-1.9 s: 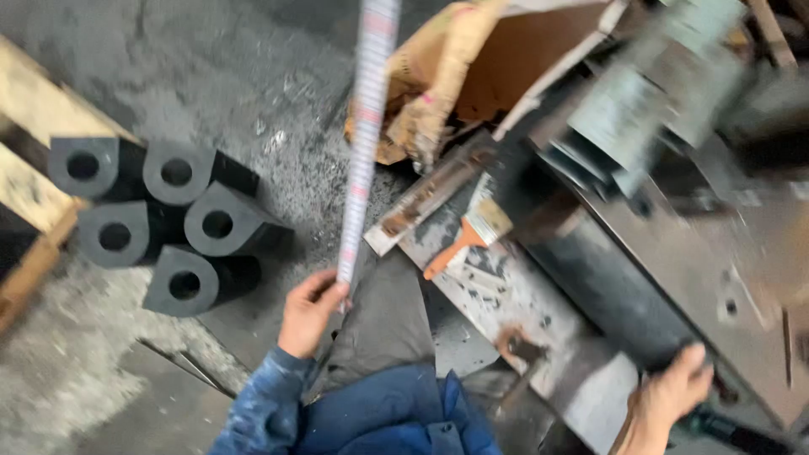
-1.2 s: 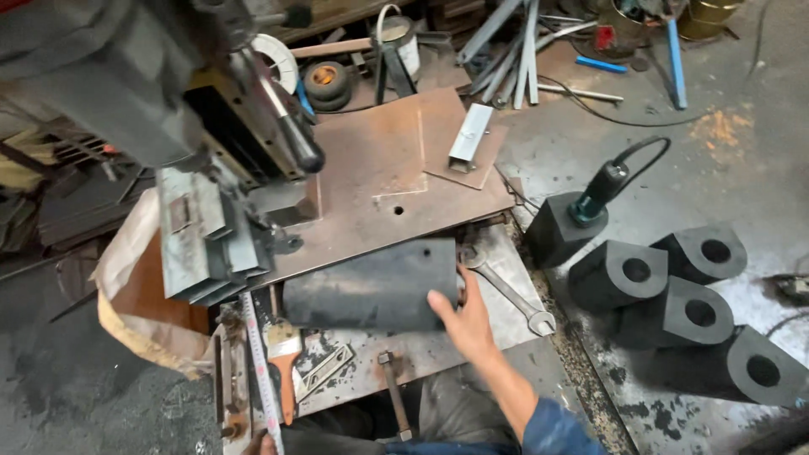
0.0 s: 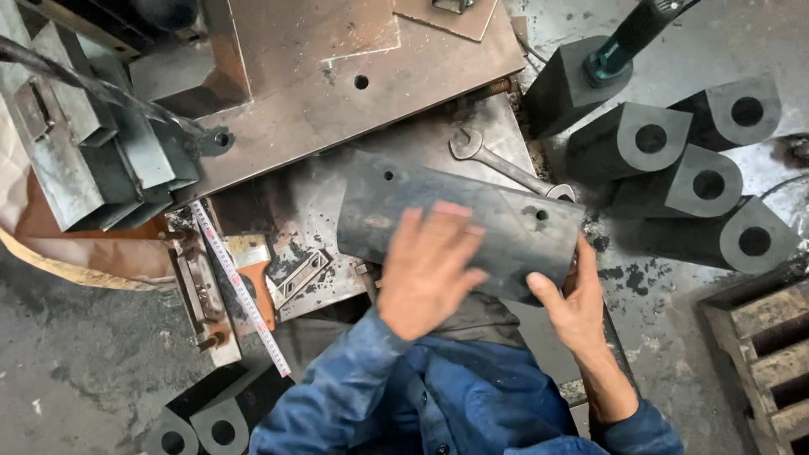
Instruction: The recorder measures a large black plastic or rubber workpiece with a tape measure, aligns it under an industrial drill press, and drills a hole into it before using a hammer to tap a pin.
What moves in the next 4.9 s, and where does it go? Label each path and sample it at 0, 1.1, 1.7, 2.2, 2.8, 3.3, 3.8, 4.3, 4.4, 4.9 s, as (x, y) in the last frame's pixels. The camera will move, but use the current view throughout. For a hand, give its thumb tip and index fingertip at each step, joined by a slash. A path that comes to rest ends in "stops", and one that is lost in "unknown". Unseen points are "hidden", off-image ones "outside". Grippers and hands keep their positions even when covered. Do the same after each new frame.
black rubber block with two small drilled holes: (458, 227) (468, 198) (469, 213) (469, 213) (469, 213) (469, 213) (475, 202) (491, 188) (490, 191) (487, 194)
white measuring tape strip: (240, 288) (240, 288) (254, 255) (212, 278) (205, 288) (439, 187) (518, 141) (597, 121) (576, 144) (484, 154)
steel open-ended wrench: (512, 169) (512, 169) (517, 153) (551, 124) (492, 125) stops
left hand: (473, 266)/(464, 227) (350, 195)/(354, 184) (265, 322)/(265, 314) (262, 315)/(244, 315) (260, 347)/(274, 357) (340, 303)/(339, 294) (357, 184)/(357, 172) (379, 204)/(381, 196) (381, 218)/(383, 208) (372, 236)/(364, 231)
right hand: (532, 276)/(567, 225) (556, 230)/(574, 182) (553, 172)/(557, 157) (574, 130)/(574, 127) (622, 192)/(623, 179) (624, 180)/(620, 143) (579, 213)/(602, 193) (588, 184)/(607, 158) (591, 172)/(606, 145) (627, 157)/(622, 145)

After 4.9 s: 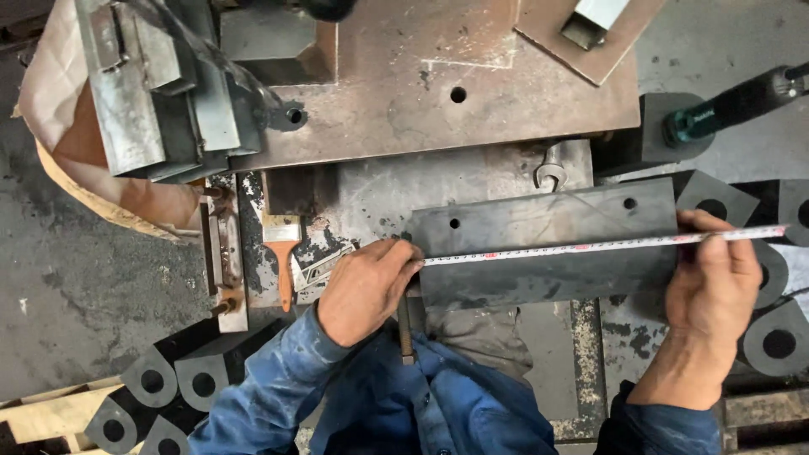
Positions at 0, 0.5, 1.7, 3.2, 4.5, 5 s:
black rubber block with two small drilled holes: (544, 244) (546, 254) (560, 257) (536, 256) (552, 246) (545, 262)
white measuring tape strip: (600, 246) (577, 209) (559, 211) (587, 205) (564, 330) (673, 283)
left hand: (418, 266)/(410, 258) (407, 237)/(397, 231) (399, 232)/(397, 224) (415, 227)/(410, 219) (462, 252)/(468, 230) (458, 240)/(457, 233)
right hand: (701, 240)/(696, 224) (704, 192)/(696, 196) (716, 205)/(704, 210) (697, 191)/(692, 190) (551, 314)/(554, 301) (664, 278)/(669, 290)

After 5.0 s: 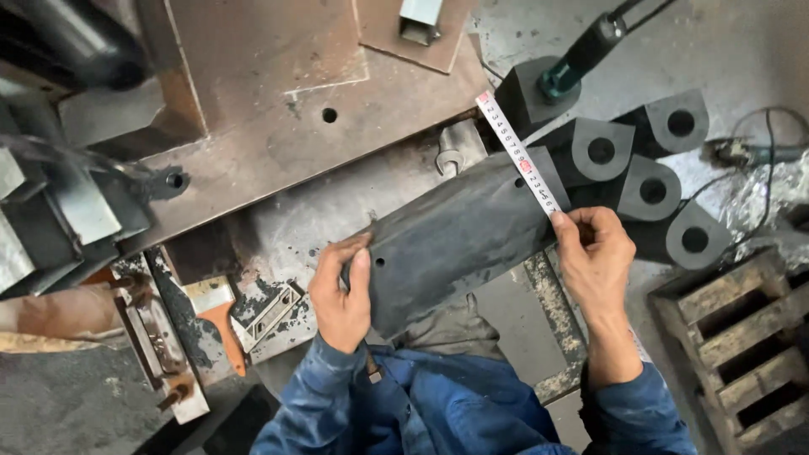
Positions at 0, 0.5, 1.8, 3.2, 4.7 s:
left hand: (363, 254)/(362, 247) (364, 263)/(363, 255) (366, 274)/(365, 268) stops
right hand: (560, 213)/(569, 221) (549, 220)/(559, 227) (548, 223)/(559, 230) (546, 220)/(558, 229) (543, 218)/(555, 227)

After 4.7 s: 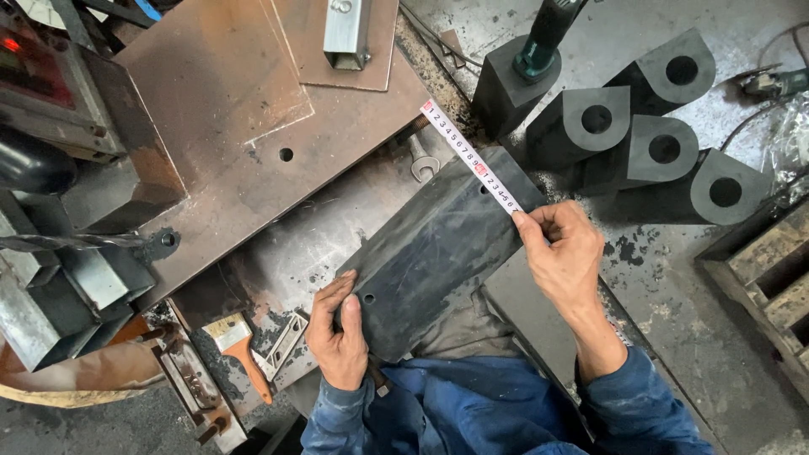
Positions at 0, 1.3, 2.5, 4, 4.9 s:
black rubber block with two small drilled holes: (439, 250) (420, 242) (410, 250) (413, 254) (412, 263)
white measuring tape strip: (520, 217) (406, 309) (394, 310) (432, 297) (437, 308)
left hand: (352, 297)/(351, 288) (341, 289)/(336, 281) (334, 294)/(335, 283) (322, 290)/(326, 278) (327, 312)/(330, 302)
right hand: (518, 215)/(532, 222) (409, 309)/(421, 313) (393, 309)/(408, 316) (433, 299)/(438, 297) (435, 309)/(437, 295)

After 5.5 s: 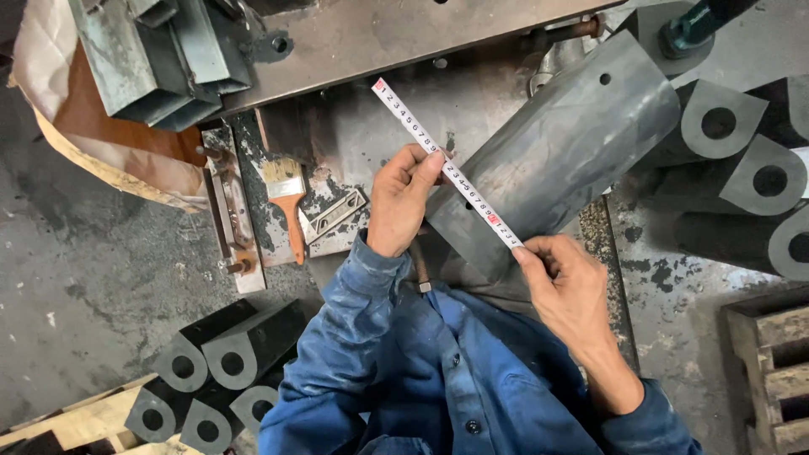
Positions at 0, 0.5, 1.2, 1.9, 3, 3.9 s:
white measuring tape strip: (493, 219) (469, 197) (468, 192) stops

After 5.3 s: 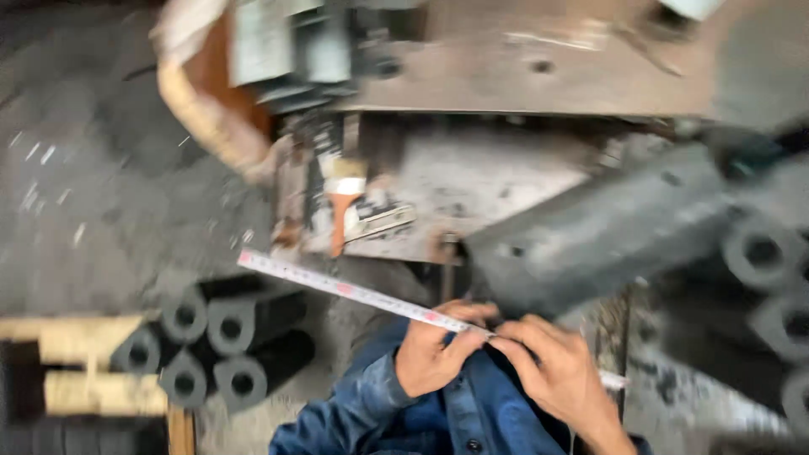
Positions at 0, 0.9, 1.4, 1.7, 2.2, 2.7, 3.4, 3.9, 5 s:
black rubber block with two small drilled holes: (597, 231) (597, 231) (597, 231) (605, 240) (626, 232) outside outside hidden hidden
white measuring tape strip: (432, 317) (345, 222) (397, 198) (360, 201) stops
green and black corded die grinder: (765, 149) (765, 149) (765, 149) (770, 173) outside outside outside outside outside
left hand: (478, 339)/(477, 310) (338, 162)/(320, 145) (415, 227)/(400, 210) (525, 254)/(512, 227) (537, 229)/(535, 216) outside outside outside outside
right hand: (503, 341)/(504, 334) (617, 293)/(621, 280) (783, 227)/outside (766, 164)/outside unknown

